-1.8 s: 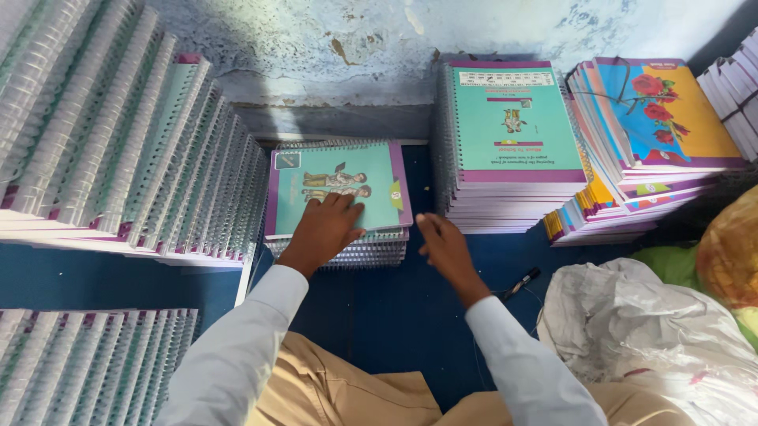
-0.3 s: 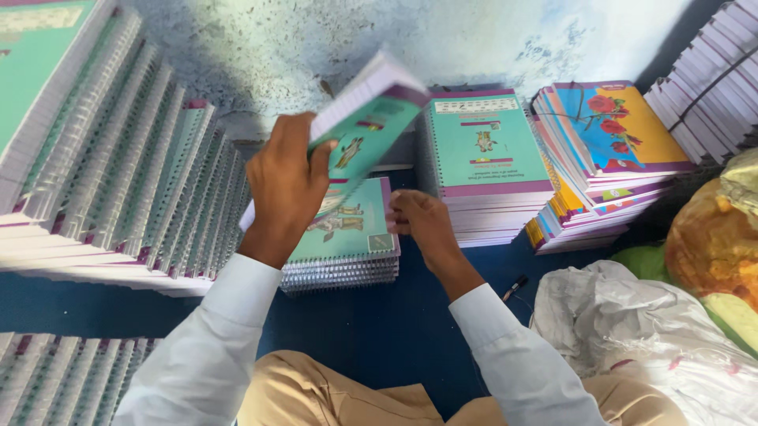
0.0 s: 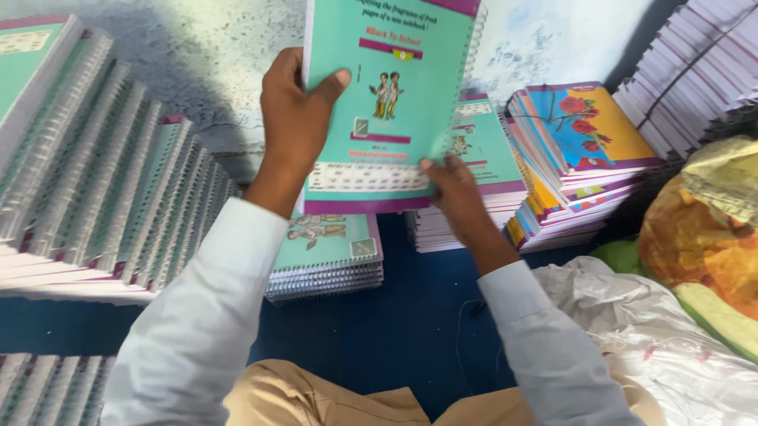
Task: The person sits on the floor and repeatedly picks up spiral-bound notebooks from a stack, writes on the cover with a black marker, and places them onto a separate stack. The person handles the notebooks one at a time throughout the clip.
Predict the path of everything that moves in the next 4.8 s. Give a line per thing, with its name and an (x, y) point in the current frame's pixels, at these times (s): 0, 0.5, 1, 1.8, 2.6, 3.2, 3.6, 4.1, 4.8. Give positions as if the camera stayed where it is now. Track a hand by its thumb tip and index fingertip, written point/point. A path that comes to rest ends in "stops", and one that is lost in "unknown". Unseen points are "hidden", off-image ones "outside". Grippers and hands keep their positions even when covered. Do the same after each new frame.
teal spiral notebook: (386, 95) (461, 114) (461, 136) stops
black marker: (478, 309) (478, 309) (478, 309) (478, 309) (492, 292) (570, 196) (548, 147) (529, 147) (531, 148)
left hand: (343, 73)/(328, 63) (422, 103)/(416, 106) (432, 127)/(414, 133) (428, 131)/(401, 134) (441, 147)/(399, 119) (441, 148)/(398, 125) stops
right hand: (426, 165)/(433, 153) (511, 145)/(513, 139) (504, 165)/(520, 166) (566, 200)/(550, 220) (485, 291)/(489, 301) (569, 202)/(552, 206) (533, 142)/(530, 140) (501, 162)/(498, 163) (505, 158)/(500, 160)

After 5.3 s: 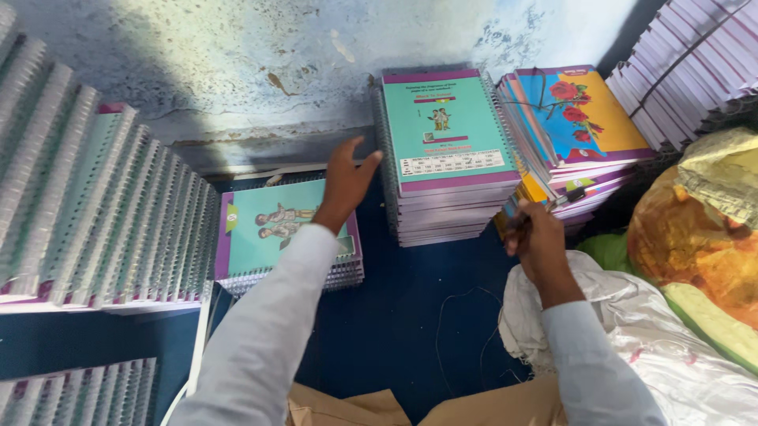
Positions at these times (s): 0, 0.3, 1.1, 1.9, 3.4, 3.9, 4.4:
teal spiral notebook: (284, 227) (284, 227) (286, 225) (272, 216) (441, 104) (441, 124) (444, 125)
black marker: (547, 207) (497, 244) (467, 280) hidden (468, 282) stops
left hand: (379, 154)/(361, 136) (335, 236)/(327, 208) (303, 268)/(318, 241) (280, 217)/(279, 202) (386, 70)/(384, 72) (395, 100)/(390, 105) (396, 113)/(377, 105)
right hand: (526, 203)/(517, 215) (474, 244)/(483, 261) (446, 290)/(462, 304) (428, 271)/(435, 278) (495, 129)/(491, 120) (487, 146)/(509, 137) (489, 149)/(509, 137)

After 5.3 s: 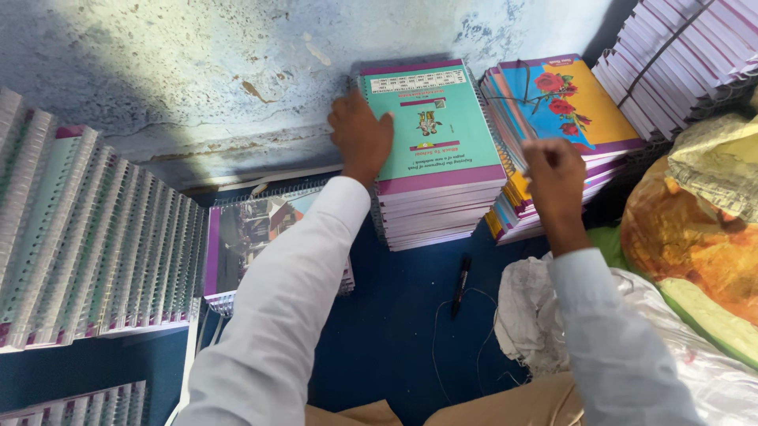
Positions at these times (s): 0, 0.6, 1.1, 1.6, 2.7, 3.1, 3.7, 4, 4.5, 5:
black marker: (459, 285) (460, 286) (489, 258) (511, 126) (436, 68) (435, 70) (451, 74) (460, 115) (362, 267) (366, 258)
left hand: (389, 116)/(358, 94) (416, 135)/(402, 128) (417, 134)/(405, 129) (419, 133)/(407, 128) (422, 135)/(413, 133) (422, 134)/(414, 132) (416, 140)/(412, 135) (341, 189)/(339, 171) (297, 279)/(301, 249) (302, 274)/(302, 252)
right hand: (525, 145)/(525, 153) (453, 277)/(470, 294) (491, 256)/(487, 266) (520, 125)/(501, 125) (422, 73)/(422, 77) (424, 71)/(422, 74) (439, 67)/(436, 58) (446, 102)/(443, 88) (349, 247)/(341, 228) (355, 247)/(360, 248)

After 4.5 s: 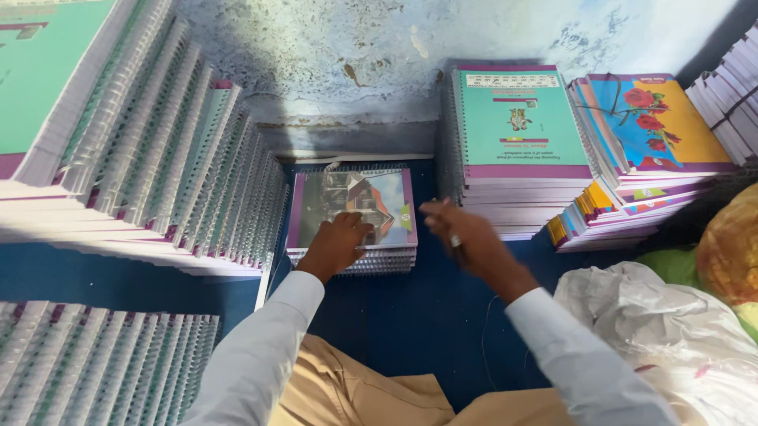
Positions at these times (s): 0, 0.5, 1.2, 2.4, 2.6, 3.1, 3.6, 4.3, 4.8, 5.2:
light blue spiral notebook with house picture: (352, 208) (352, 208) (353, 210) (338, 177) (342, 145) (434, 52) (543, 72) (519, 116) stops
black marker: (454, 237) (435, 241) (440, 238) (434, 230) (426, 231) (535, 162) (647, 93) (609, 128) (602, 137) (592, 142)
left hand: (361, 252)/(370, 226) (366, 249)/(369, 229) (370, 250)/(374, 232) (332, 183)/(321, 177) (324, 154)/(311, 141) (388, 51)/(360, 31) (484, 24)/(476, 35) (480, 109)/(469, 109) (482, 111)/(460, 100) (477, 115)/(461, 105)
right hand: (431, 222)/(424, 205) (419, 232)/(422, 235) (417, 239)/(432, 234) (409, 211)/(402, 222) (400, 216)/(398, 223) (505, 138)/(526, 125) (609, 89)/(609, 80) (570, 136)/(589, 120) stops

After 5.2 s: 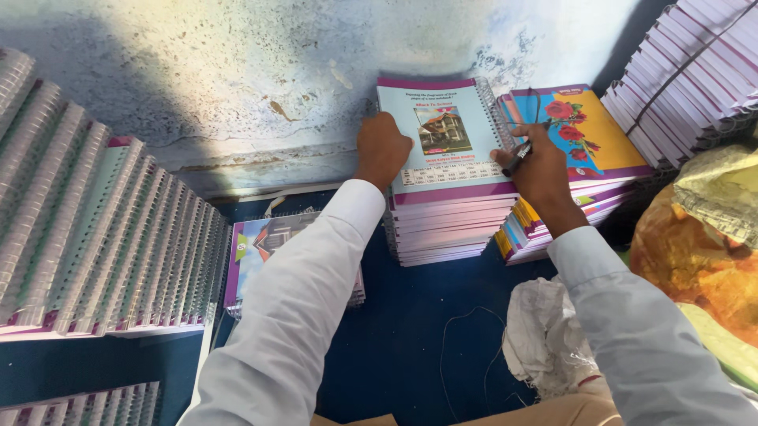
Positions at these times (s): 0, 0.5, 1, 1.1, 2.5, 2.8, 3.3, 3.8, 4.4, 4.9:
light blue spiral notebook with house picture: (270, 246) (270, 246) (270, 246) (270, 246) (270, 246) (270, 246) (270, 246) (270, 246) (283, 260) (269, 256)
black marker: (518, 159) (562, 139) (542, 139) (538, 142) (532, 180) (523, 179) (506, 215) (457, 255) (459, 271) (453, 273)
left hand: (408, 141)/(392, 131) (412, 151)/(394, 130) (411, 151)/(397, 134) (411, 150)/(397, 131) (419, 175)/(386, 157) (422, 177)/(385, 158) (338, 281)/(332, 246) (302, 295)/(319, 268) (305, 293)/(312, 275) (286, 254)/(285, 240)
right hand: (494, 156)/(517, 136) (544, 113)/(547, 104) (499, 155)/(497, 153) (498, 157)/(494, 154) (502, 169)/(524, 148) (498, 171)/(519, 148) (473, 207)/(493, 179) (426, 251)/(435, 223) (430, 266)/(437, 237) (424, 272)/(433, 242)

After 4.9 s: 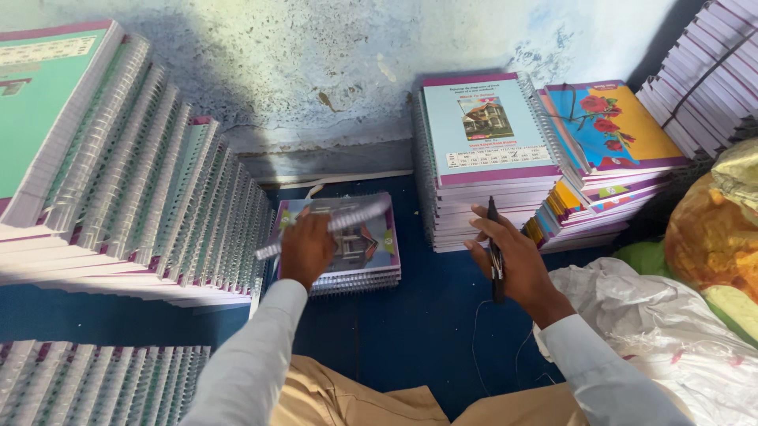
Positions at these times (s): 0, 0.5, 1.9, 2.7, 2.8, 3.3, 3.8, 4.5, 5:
light blue spiral notebook with house picture: (328, 225) (340, 192) (481, 127) stops
black marker: (494, 248) (486, 230) (562, 121) (565, 137) (564, 139) (592, 80) (508, 55) (497, 64) (497, 65)
left hand: (330, 234)/(329, 221) (319, 173)/(308, 149) (435, 104)/(426, 112) (435, 108)/(415, 111) (436, 107)/(413, 109) (450, 120)/(431, 99) (455, 123)/(438, 102) stops
right hand: (465, 248)/(475, 220) (459, 218)/(464, 194) (526, 130)/(541, 118) (534, 134)/(550, 119) (534, 134)/(550, 120) (562, 59)/(554, 70) (479, 66)/(479, 73) (471, 75)/(472, 81) (472, 78)/(474, 83)

